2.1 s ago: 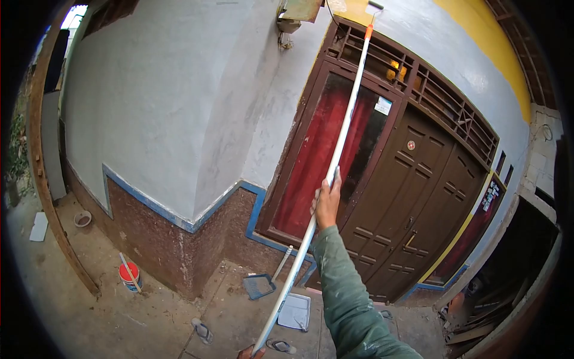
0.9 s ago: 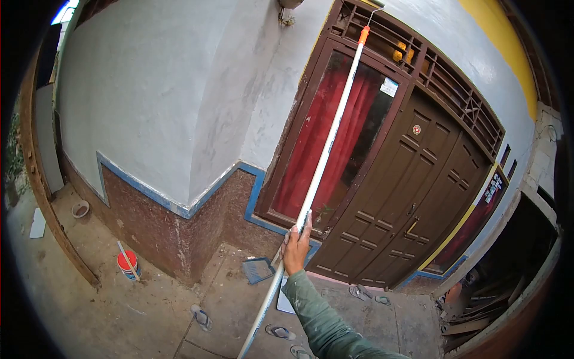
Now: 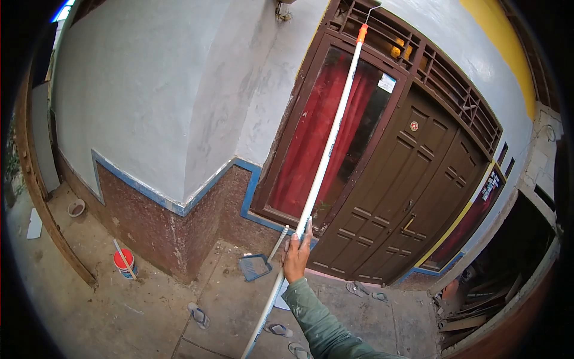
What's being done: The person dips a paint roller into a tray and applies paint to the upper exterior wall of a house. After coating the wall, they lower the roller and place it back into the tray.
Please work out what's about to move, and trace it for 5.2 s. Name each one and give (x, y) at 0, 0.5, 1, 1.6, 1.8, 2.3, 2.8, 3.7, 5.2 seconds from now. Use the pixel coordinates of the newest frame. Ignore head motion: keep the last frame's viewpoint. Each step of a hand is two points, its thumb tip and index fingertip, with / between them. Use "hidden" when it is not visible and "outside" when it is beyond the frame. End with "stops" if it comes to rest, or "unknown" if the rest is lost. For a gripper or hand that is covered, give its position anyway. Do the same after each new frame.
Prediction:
paint roller on long white pole: (321, 171) (321, 172) (324, 168) (322, 172) (322, 173) (321, 170) (319, 171) (318, 169) (388, 92)
left hand: outside/(249, 355) outside/(249, 358) outside outside/(243, 358) (247, 358)/(241, 355) (245, 357)/(239, 355) (246, 357)/(239, 355) (243, 353)/(238, 351) (307, 287)/(308, 285)
right hand: (295, 236)/(310, 221) (296, 238)/(311, 223) (301, 230)/(316, 214) (300, 230)/(315, 215) (297, 236)/(313, 220) (295, 233)/(311, 216) (294, 237)/(310, 221) (292, 234)/(309, 217) (375, 119)/(383, 103)

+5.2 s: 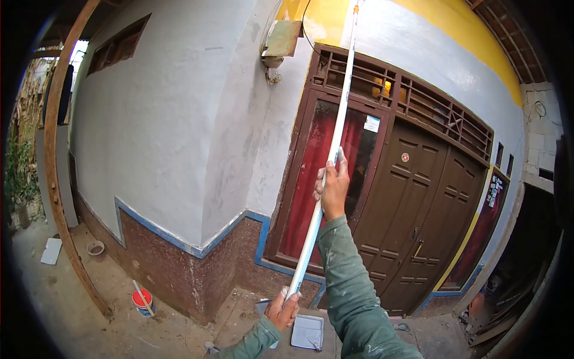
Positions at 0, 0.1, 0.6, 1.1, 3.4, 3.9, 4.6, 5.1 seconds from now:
paint roller on long white pole: (336, 141) (339, 131) (339, 132) (329, 171) hidden hidden outside outside
left hand: (294, 294)/(299, 297) (293, 288)/(300, 290) (299, 285)/(304, 287) (288, 336)/(285, 331) unknown
right hand: (330, 163)/(339, 149) (333, 151)/(342, 139) (334, 151)/(343, 140) (320, 199)/(331, 185) unknown

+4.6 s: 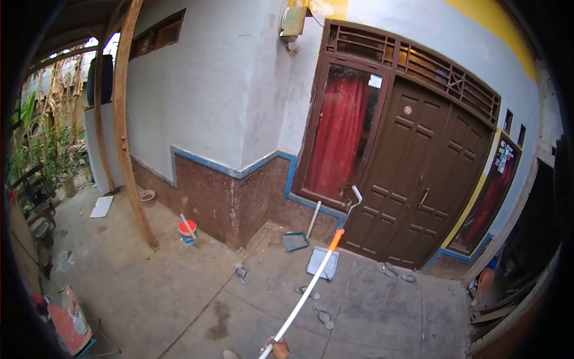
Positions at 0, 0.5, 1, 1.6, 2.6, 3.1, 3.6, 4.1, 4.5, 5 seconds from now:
paint roller on long white pole: (302, 301) (309, 343) outside (305, 342) (304, 337) (301, 346) (304, 336) (305, 337) (303, 342) (299, 356)
left hand: (226, 355)/(221, 353) outside outside outside outside outside outside outside outside outside
right hand: (270, 336)/(269, 339) outside outside (299, 344)/(298, 347) (302, 337)/(302, 339) (297, 348)/(297, 351) (301, 337)/(300, 341) (304, 335)/(302, 340) (303, 342)/(302, 346) (298, 357)/outside

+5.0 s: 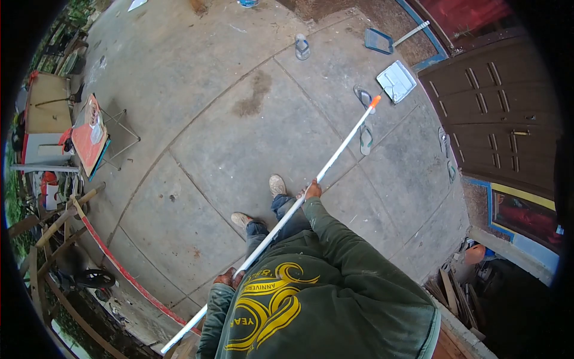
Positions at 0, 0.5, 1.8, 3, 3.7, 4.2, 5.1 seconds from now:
paint roller on long white pole: (318, 179) (317, 176) (318, 169) (312, 171) (313, 163) (303, 173) (309, 167)
left hand: (243, 272)/(237, 272) (241, 271)/(235, 268) (237, 263)/(232, 264) (229, 267)/(225, 270) (226, 259)/(222, 262) (214, 271)/(211, 277) (215, 268)/(213, 275)
right hand: (316, 176)/(310, 181) (315, 174)/(307, 181) (319, 164)/(311, 171) (309, 167)/(304, 172) (309, 159)/(305, 165) (295, 171)/(292, 177) (304, 163)/(298, 170)

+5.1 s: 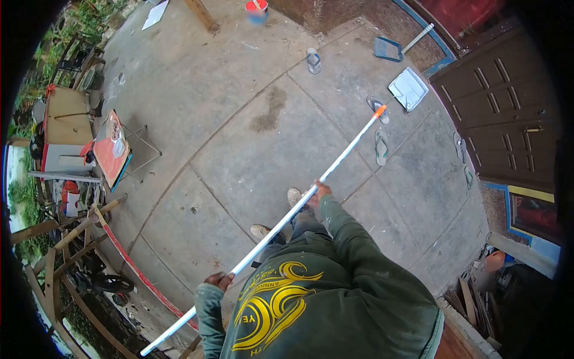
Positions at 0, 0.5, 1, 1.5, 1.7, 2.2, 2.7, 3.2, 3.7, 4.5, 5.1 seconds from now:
paint roller on long white pole: (321, 180) (321, 182) (345, 156) (331, 166) (339, 149) outside hidden hidden hidden hidden hidden
left hand: (231, 275)/(228, 282) (231, 278)/(228, 284) (256, 256)/(249, 259) (207, 262)/(208, 277) (199, 245)/(197, 256) (238, 82)/(240, 91) outside outside outside outside outside
right hand: (317, 177)/(312, 183) (316, 180)/(312, 186) (342, 151)/(336, 157) (325, 166)/(319, 170) (325, 153)/(320, 157) (310, 6)/(311, 10) outside unknown

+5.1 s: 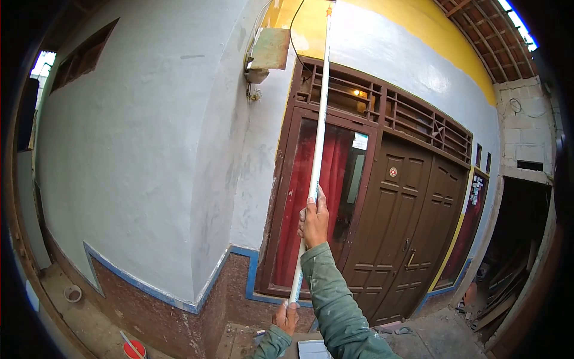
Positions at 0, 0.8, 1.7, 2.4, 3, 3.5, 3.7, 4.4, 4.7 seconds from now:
paint roller on long white pole: (317, 164) (312, 177) (311, 168) (307, 180) (308, 170) (303, 191) (301, 201) (299, 216) (300, 198)
left hand: (292, 303)/(297, 308) (285, 325)/(290, 327) (288, 307)/(294, 314) (280, 330)/(287, 335) (285, 311)/(292, 318) (274, 341)/(280, 346) (271, 348)/(278, 355) outside outside
right hand: (311, 199)/(315, 186) (302, 235)/(308, 222) (306, 201)/(310, 189) (297, 237)/(303, 225) (302, 203)/(307, 190) (289, 253)/(297, 240) (285, 266)/(293, 254) (274, 305)/(282, 295) (283, 244)/(293, 230)

